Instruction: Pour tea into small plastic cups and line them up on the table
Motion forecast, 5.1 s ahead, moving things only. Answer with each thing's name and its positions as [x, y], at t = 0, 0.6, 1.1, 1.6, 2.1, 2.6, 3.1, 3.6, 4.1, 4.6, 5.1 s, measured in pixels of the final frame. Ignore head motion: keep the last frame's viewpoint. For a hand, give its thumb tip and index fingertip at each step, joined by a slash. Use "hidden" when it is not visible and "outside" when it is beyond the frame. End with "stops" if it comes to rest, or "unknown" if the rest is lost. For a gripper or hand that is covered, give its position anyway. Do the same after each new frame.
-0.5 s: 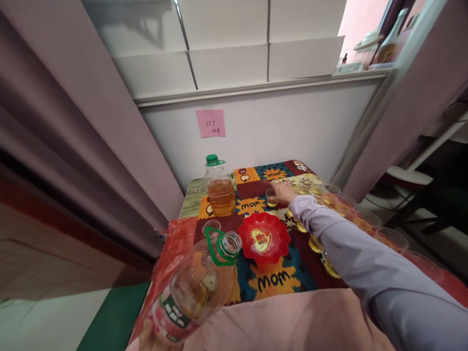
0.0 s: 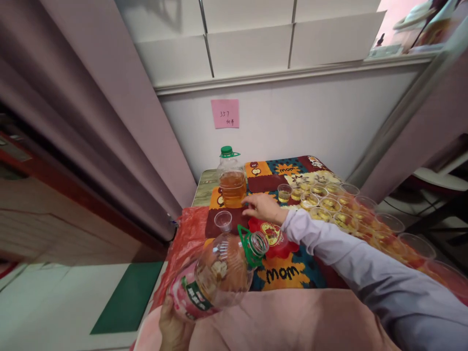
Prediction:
large clear bottle with pink label: hidden [213, 271] [205, 265] [215, 257] [221, 252] [219, 249] [219, 248] stops
small clear plastic cup: [223, 222] [264, 219] [274, 230] stops
right hand: [244, 213]/[242, 205] [262, 224]/[265, 223] [276, 233]/[276, 222] [242, 279]/[242, 233] [250, 259]/[247, 233] [254, 252]/[247, 235] [257, 248]/[246, 236] stops

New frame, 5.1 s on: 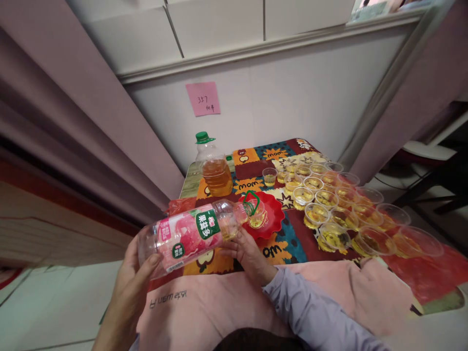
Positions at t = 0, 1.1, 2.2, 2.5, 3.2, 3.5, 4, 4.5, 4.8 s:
large clear bottle with pink label: [195, 232] [196, 232] [197, 229] [198, 228] [197, 236] [196, 241] [171, 253] [187, 213] [185, 202]
left hand: [160, 245]/[149, 228] [160, 243]/[149, 226] [163, 237]/[146, 220] [165, 234]/[146, 217] [166, 259]/[154, 235] [180, 280]/[172, 242] unknown
right hand: [234, 231]/[227, 223] [235, 230]/[226, 223] [237, 228]/[225, 225] [238, 227]/[224, 225] [235, 231]/[232, 219] [228, 236]/[232, 206] [194, 265]/[211, 212] [205, 256]/[221, 213] [257, 271]/[260, 246]

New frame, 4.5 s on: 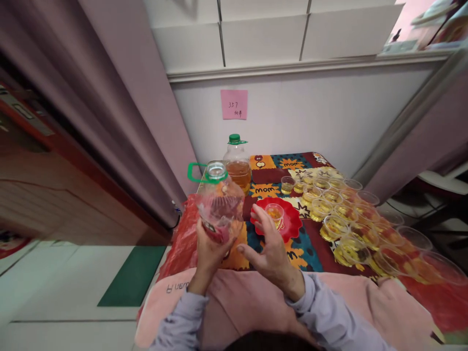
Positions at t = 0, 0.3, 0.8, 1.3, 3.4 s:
large clear bottle with pink label: [220, 203] [214, 194] [210, 199] stops
left hand: [235, 235]/[206, 215] [228, 218]/[203, 207] stops
right hand: [236, 245]/[249, 208] [275, 269]/[278, 247] [283, 268]/[280, 259] [281, 269]/[278, 264] [280, 264]/[279, 268]

